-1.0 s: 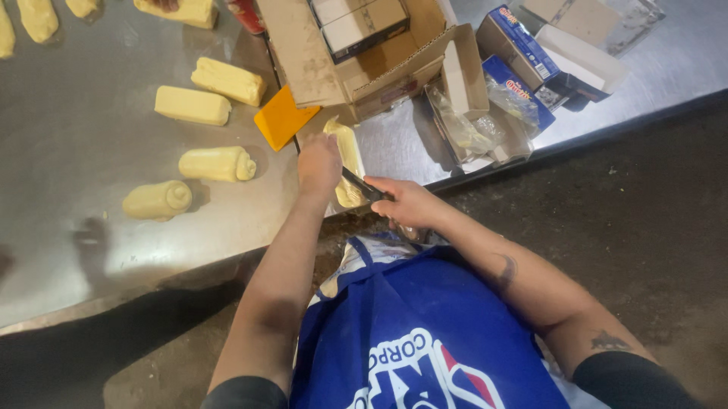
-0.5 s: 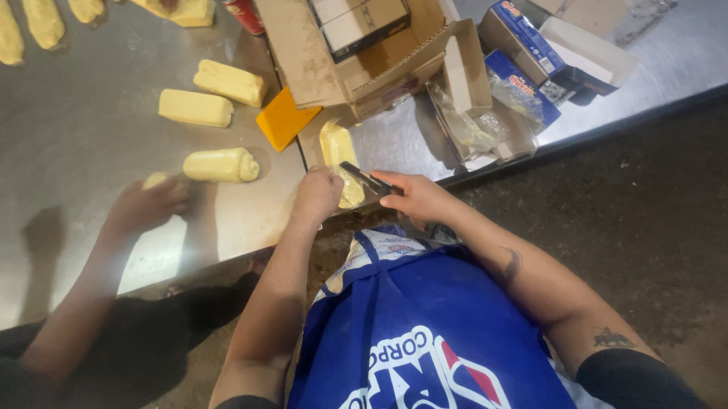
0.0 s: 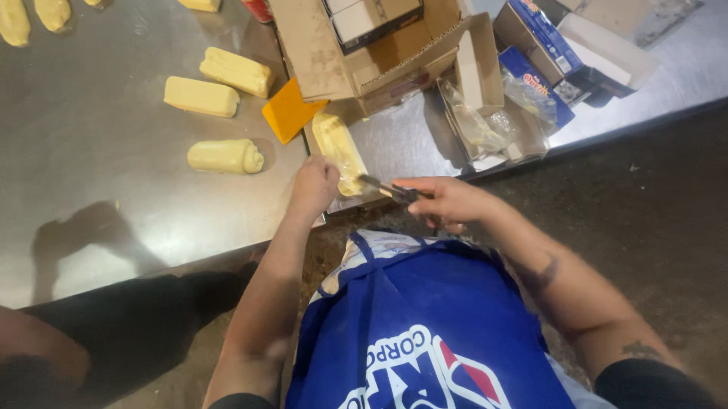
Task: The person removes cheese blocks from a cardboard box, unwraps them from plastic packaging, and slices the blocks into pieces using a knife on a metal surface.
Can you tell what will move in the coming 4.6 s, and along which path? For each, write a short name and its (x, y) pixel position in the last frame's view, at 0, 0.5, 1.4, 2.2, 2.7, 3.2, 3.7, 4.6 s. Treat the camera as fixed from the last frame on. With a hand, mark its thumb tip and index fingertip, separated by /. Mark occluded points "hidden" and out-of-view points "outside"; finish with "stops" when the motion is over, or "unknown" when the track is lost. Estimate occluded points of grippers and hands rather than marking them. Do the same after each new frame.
plastic-wrapped yellow cheese block: (340, 153) (348, 161) (346, 143) (348, 151) (347, 151) (350, 151) (351, 167) (356, 159)
black knife: (392, 191) (391, 201) (375, 199) (380, 201) (375, 202) (406, 163) (395, 158) (396, 136)
left hand: (333, 167)/(332, 170) (331, 167)/(328, 171) (327, 159)/(325, 166) (337, 186)/(333, 186) (330, 172)/(328, 173) (340, 168)/(324, 141) (336, 149)/(329, 144) (334, 146)/(332, 146)
right hand: (412, 212)/(392, 182) (412, 215)/(384, 190) (397, 216)/(377, 189) (402, 220)/(386, 194) (397, 221)/(374, 202) (430, 187)/(413, 161) (420, 178)/(404, 154) (413, 151)/(409, 124)

